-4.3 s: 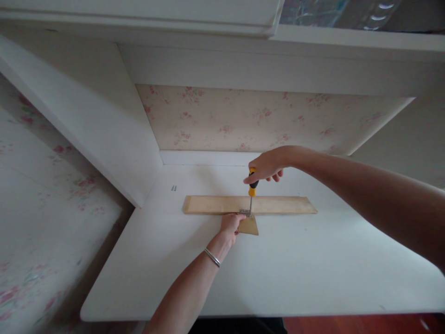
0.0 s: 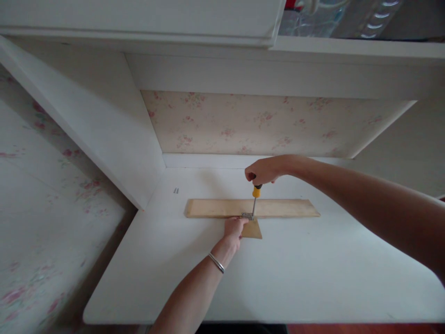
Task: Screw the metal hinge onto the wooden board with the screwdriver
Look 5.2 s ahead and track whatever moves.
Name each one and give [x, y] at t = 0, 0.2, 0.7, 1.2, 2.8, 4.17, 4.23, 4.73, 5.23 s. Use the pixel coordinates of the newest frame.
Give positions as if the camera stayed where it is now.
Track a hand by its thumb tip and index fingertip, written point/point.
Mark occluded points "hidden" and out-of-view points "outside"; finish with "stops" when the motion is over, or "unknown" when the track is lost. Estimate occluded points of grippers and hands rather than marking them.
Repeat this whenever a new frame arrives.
right hand: [255, 185]/[251, 182] [252, 187]/[255, 183] [256, 185]/[251, 181] [256, 188]/[259, 182] [256, 183]/[258, 182] [260, 182]/[255, 179] [263, 182]/[252, 178] [259, 175]/[250, 174] [241, 177]/[257, 175]

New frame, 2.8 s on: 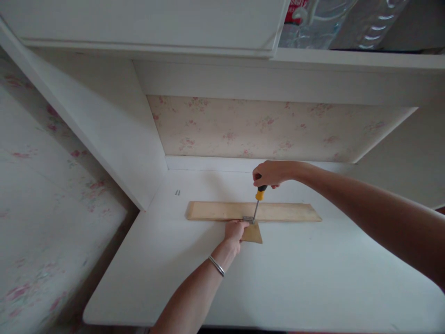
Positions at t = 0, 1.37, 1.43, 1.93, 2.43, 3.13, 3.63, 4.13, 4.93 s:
right hand: [257, 186]/[259, 185] [261, 185]/[255, 182] [263, 186]/[253, 181] [260, 178]/[251, 177] [242, 180]/[258, 178] [253, 186]/[258, 181] [251, 181]/[259, 178] [250, 182]/[256, 178] [246, 182]/[260, 181]

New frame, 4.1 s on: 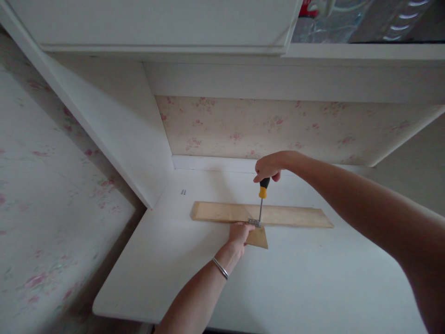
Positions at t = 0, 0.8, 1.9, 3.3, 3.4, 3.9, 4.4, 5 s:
yellow and black screwdriver: [263, 191] [263, 193] [260, 192] [315, 238] [318, 244] [314, 252] [311, 256] [309, 258]
right hand: [257, 184]/[263, 181] [253, 184]/[267, 184] [267, 187]/[256, 185] [333, 253]/[339, 250] [337, 260]/[343, 258] [336, 266]/[342, 265] [334, 267]/[340, 264] [333, 270]/[338, 263]

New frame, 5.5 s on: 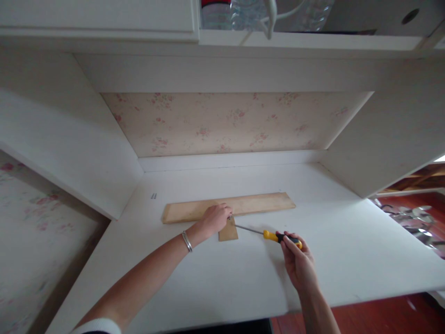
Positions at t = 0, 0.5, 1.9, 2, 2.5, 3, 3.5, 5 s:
yellow and black screwdriver: [269, 235] [262, 228] [260, 231] [260, 231] [260, 229] [260, 229] [257, 231] [248, 211]
left hand: [228, 214]/[229, 219] [229, 216]/[230, 218] [229, 220]/[227, 222] [229, 221]/[227, 222] [229, 220]/[227, 222] [231, 223]/[226, 222] [229, 221]/[226, 223] [153, 206]/[153, 205]
right hand: [287, 240]/[292, 236] [279, 234]/[286, 230] [275, 236]/[282, 233] [274, 236]/[281, 234] [275, 234]/[282, 231] [274, 234]/[281, 232] [271, 237]/[276, 234] [264, 200]/[269, 197]

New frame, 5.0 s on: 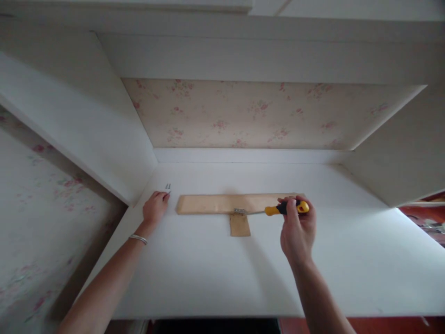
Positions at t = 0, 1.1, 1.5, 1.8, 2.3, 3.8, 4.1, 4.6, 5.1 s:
yellow and black screwdriver: [272, 211] [247, 198] [243, 196] [243, 194] [241, 193] [235, 196] [232, 195] [232, 193] [235, 192]
left hand: [168, 196]/[168, 195] [209, 221]/[211, 223] [234, 224]/[233, 217] [235, 222]/[233, 213] [236, 223]/[235, 215] [236, 215]/[238, 220] stops
right hand: [293, 202]/[297, 198] [254, 175]/[255, 184] [246, 174]/[248, 182] [245, 171]/[247, 179] [242, 170]/[244, 179] [230, 178]/[236, 185] [227, 173]/[232, 183] [226, 168]/[230, 182] [232, 181]/[239, 177]

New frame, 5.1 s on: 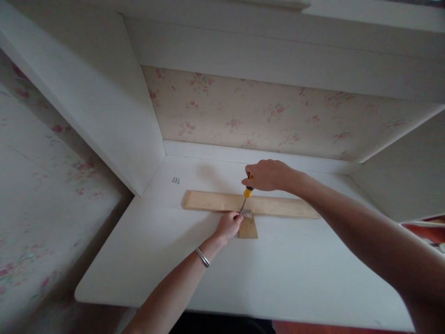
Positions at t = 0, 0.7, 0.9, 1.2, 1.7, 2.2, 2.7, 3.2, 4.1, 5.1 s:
right hand: [246, 181]/[252, 178] [246, 186]/[254, 181] [248, 184]/[252, 181] [243, 178]/[258, 180] [247, 185]/[253, 182] [251, 192]/[247, 182] [246, 186]/[255, 182] [251, 190]/[250, 187] [247, 189]/[250, 183] [250, 194]/[242, 188]

